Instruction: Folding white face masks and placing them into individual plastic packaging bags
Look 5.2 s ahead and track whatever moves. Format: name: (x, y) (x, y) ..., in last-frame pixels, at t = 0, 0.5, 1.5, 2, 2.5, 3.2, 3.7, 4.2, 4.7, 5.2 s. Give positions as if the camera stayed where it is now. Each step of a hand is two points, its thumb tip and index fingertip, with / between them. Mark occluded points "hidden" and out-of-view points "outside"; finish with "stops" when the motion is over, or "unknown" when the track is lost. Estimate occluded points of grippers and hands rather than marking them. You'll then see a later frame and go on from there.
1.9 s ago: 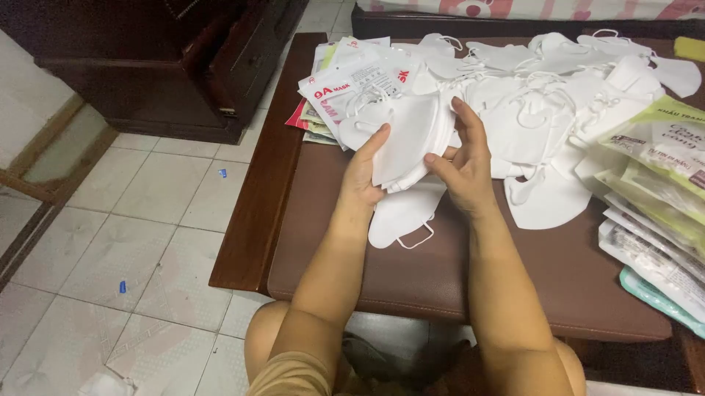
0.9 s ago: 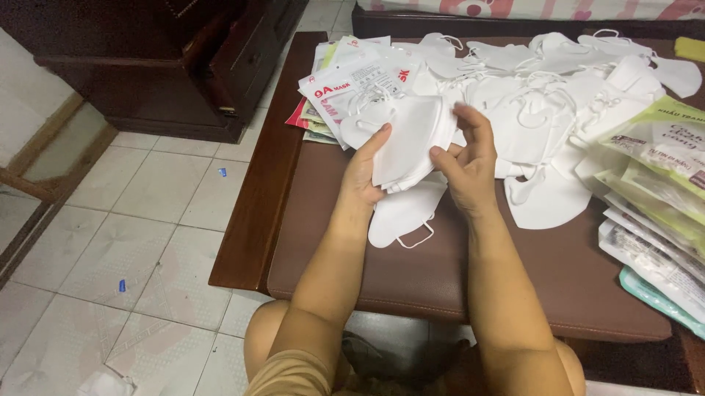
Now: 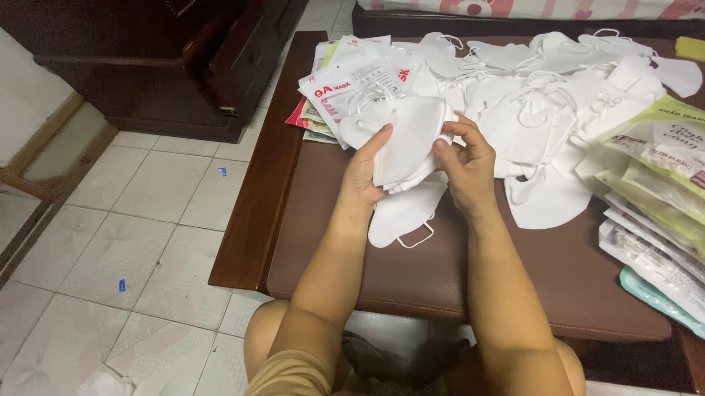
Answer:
stack of white face masks: (404, 136) (405, 137) (409, 137) (404, 139) (430, 149) (421, 163) (425, 156) (427, 159) (404, 137) (423, 136)
left hand: (387, 125)/(400, 127) (385, 125)/(398, 127) (391, 127)/(395, 128) (401, 131)/(386, 123) (424, 175)/(412, 165) (406, 181)/(402, 167) (417, 177)/(417, 156) (415, 178)/(411, 163) (420, 149)/(395, 144) (407, 138)/(399, 125)
right hand: (439, 140)/(442, 129) (440, 141)/(456, 109) (425, 147)/(466, 98) (452, 135)/(473, 102) (438, 172)/(455, 119) (429, 178)/(438, 153) (426, 170)/(434, 142) (426, 172)/(438, 124) (435, 147)/(483, 105) (438, 145)/(444, 128)

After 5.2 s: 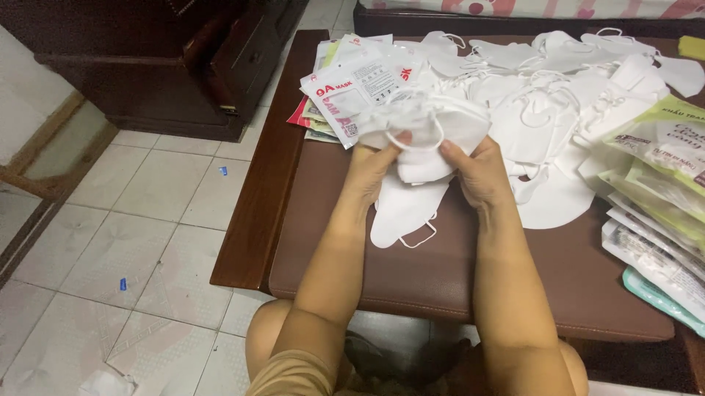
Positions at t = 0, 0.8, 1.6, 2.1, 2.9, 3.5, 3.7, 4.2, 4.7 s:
stack of white face masks: (425, 136) (431, 157) (431, 166) (431, 169) (434, 156) (428, 138) (450, 127) (442, 130) (460, 125)
left hand: (409, 138)/(401, 126) (433, 155)/(388, 98) (423, 183)/(417, 158) (421, 179)/(425, 154) (413, 167)/(411, 138) (401, 137)/(388, 121) (379, 126)/(372, 116) (389, 119)/(387, 114) (354, 137)/(336, 138)
right hand: (440, 146)/(446, 128) (443, 175)/(439, 156) (448, 183)/(434, 163) (441, 183)/(426, 161) (450, 175)/(439, 151) (434, 153)/(447, 127) (454, 138)/(467, 120) (443, 145)/(457, 131) (463, 137)/(481, 128)

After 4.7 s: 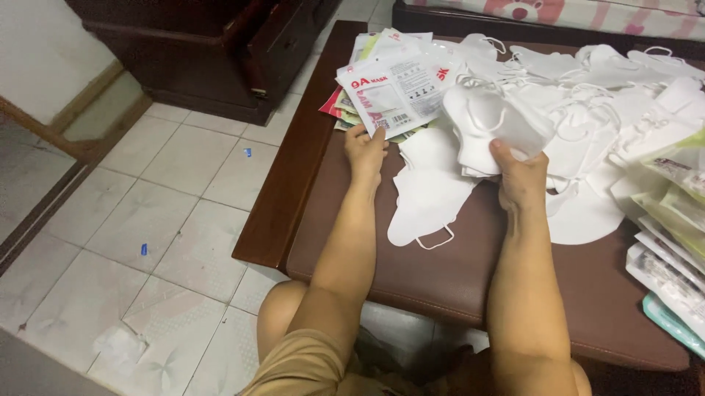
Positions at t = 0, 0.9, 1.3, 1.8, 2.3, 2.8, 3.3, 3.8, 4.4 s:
stack of white face masks: (492, 126) (515, 120) (510, 121) (481, 133) (480, 148) (448, 208) (458, 215) (443, 226) hidden
9A MASK plastic bag: (394, 93) (395, 146) (439, 159) (392, 190) (363, 186) (370, 185) (393, 173) (424, 181) (458, 200)
left hand: (381, 129)/(363, 128) (341, 138)/(344, 137) (381, 129)/(385, 117) (405, 169)/(407, 151) (406, 203)/(408, 174) (402, 191)/(401, 185) (422, 198)/(425, 188) (453, 216)/(457, 205) (491, 264)/(490, 248)
right hand: (495, 138)/(514, 131) (519, 137)/(521, 128) (513, 144)/(517, 132) (481, 141)/(506, 145) (485, 169)/(497, 154) (455, 222)/(465, 210) (452, 221)/(460, 216) (432, 240)/(438, 231) (441, 258)/(438, 245)

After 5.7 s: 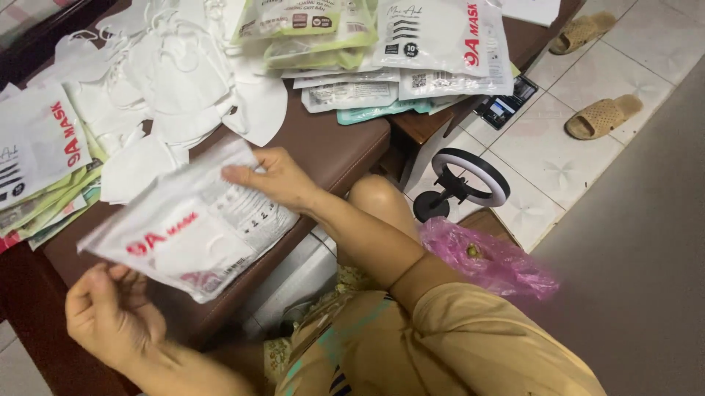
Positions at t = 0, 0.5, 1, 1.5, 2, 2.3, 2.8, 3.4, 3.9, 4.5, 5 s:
9A MASK plastic bag: (196, 223) (252, 187) (249, 193) (246, 197) (250, 196) (248, 197) (230, 181) (261, 172) (261, 174) (259, 179) (260, 181)
left hand: (90, 273)/(93, 269) (193, 248)/(175, 239) (233, 215)/(219, 195) (232, 217)/(216, 198) (233, 218)/(216, 198) (235, 219)/(212, 198) (223, 220)/(204, 203) (244, 218)/(237, 199) (248, 219)/(241, 200) (244, 221)/(237, 203) (239, 221)/(231, 204)
right hand: (229, 177)/(223, 173) (260, 154)/(269, 124) (245, 198)/(231, 173) (235, 218)/(225, 190) (234, 213)/(225, 187) (286, 178)/(296, 144) (268, 196)/(267, 161) (245, 203)/(235, 178) (257, 209)/(247, 172) (290, 164)/(309, 131) (282, 193)/(284, 170)

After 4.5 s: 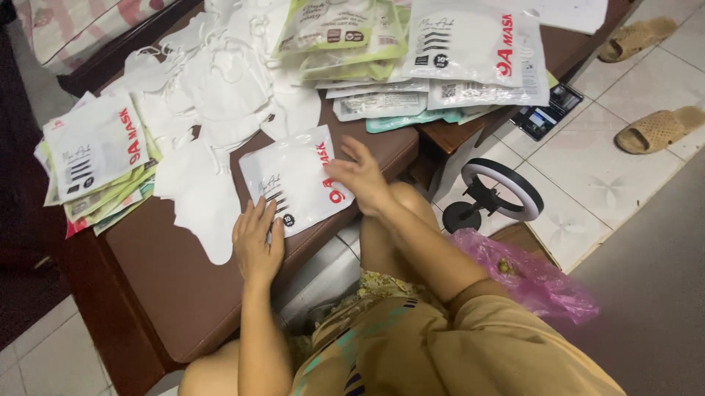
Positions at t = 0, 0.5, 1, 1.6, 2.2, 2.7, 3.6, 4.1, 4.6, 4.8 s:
9A MASK plastic bag: (296, 181) (298, 183) (484, 23) (470, 30) (470, 30) hidden hidden hidden hidden hidden
white folded face mask: hidden hidden (211, 207) (211, 207) (202, 216) (184, 191) (70, 224) (103, 215) (92, 222) (106, 220)
white folded face mask: hidden hidden hidden hidden hidden hidden (176, 190) (179, 192) (162, 170) (149, 181)
left hand: (280, 220)/(275, 202) (275, 219)/(270, 202) (271, 225)/(269, 215) (270, 229)/(267, 222) (138, 220)/(139, 215) (139, 197)/(121, 181) (40, 246)/(24, 229) (67, 235)/(57, 217) (58, 235)/(51, 221) (42, 221)/(72, 207)
right hand: (326, 169)/(347, 138) (317, 196)/(321, 174) (542, 5)/outside outside (213, 205)/(201, 175) (166, 159)/(169, 155) (189, 180)/(185, 157) (187, 182)/(180, 149) (174, 133)/(171, 127) (157, 134)/(157, 129)

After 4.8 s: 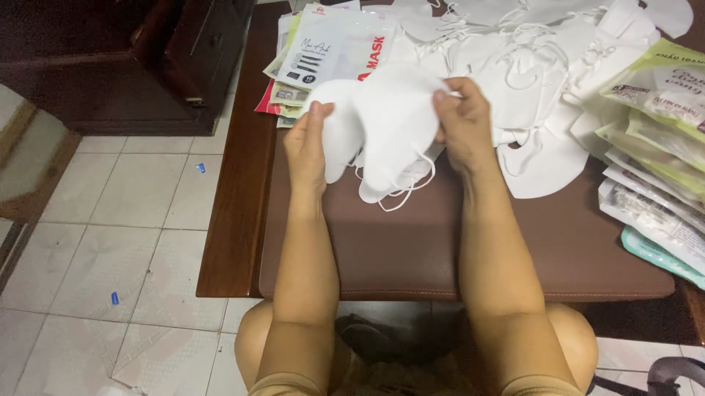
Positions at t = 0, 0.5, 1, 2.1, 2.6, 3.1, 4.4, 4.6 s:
white folded face mask: (397, 126) (321, 122) (327, 122) hidden hidden hidden hidden hidden
white folded face mask: hidden (391, 142) (416, 114) (327, 115) hidden hidden hidden hidden
white folded face mask: hidden hidden hidden (404, 127) (382, 144) (342, 118) hidden hidden
white folded face mask: hidden hidden hidden hidden hidden (384, 181) (328, 126) (336, 125)
white folded face mask: hidden hidden hidden hidden hidden hidden (408, 122) (417, 96)
left hand: (317, 105)/(332, 105) (296, 123)/(251, 84) (302, 121)/(308, 103) (305, 121)/(308, 103) (353, 121)/(352, 112) (320, 120)/(315, 98) (302, 119)/(305, 101) (313, 107)/(315, 101)
right hand: (442, 93)/(442, 88) (407, 140)/(425, 106) (451, 100)/(447, 95) (448, 100)/(447, 96) (417, 108)/(416, 104) (401, 117)/(399, 112) (440, 105)/(441, 101) (447, 93)/(447, 92)

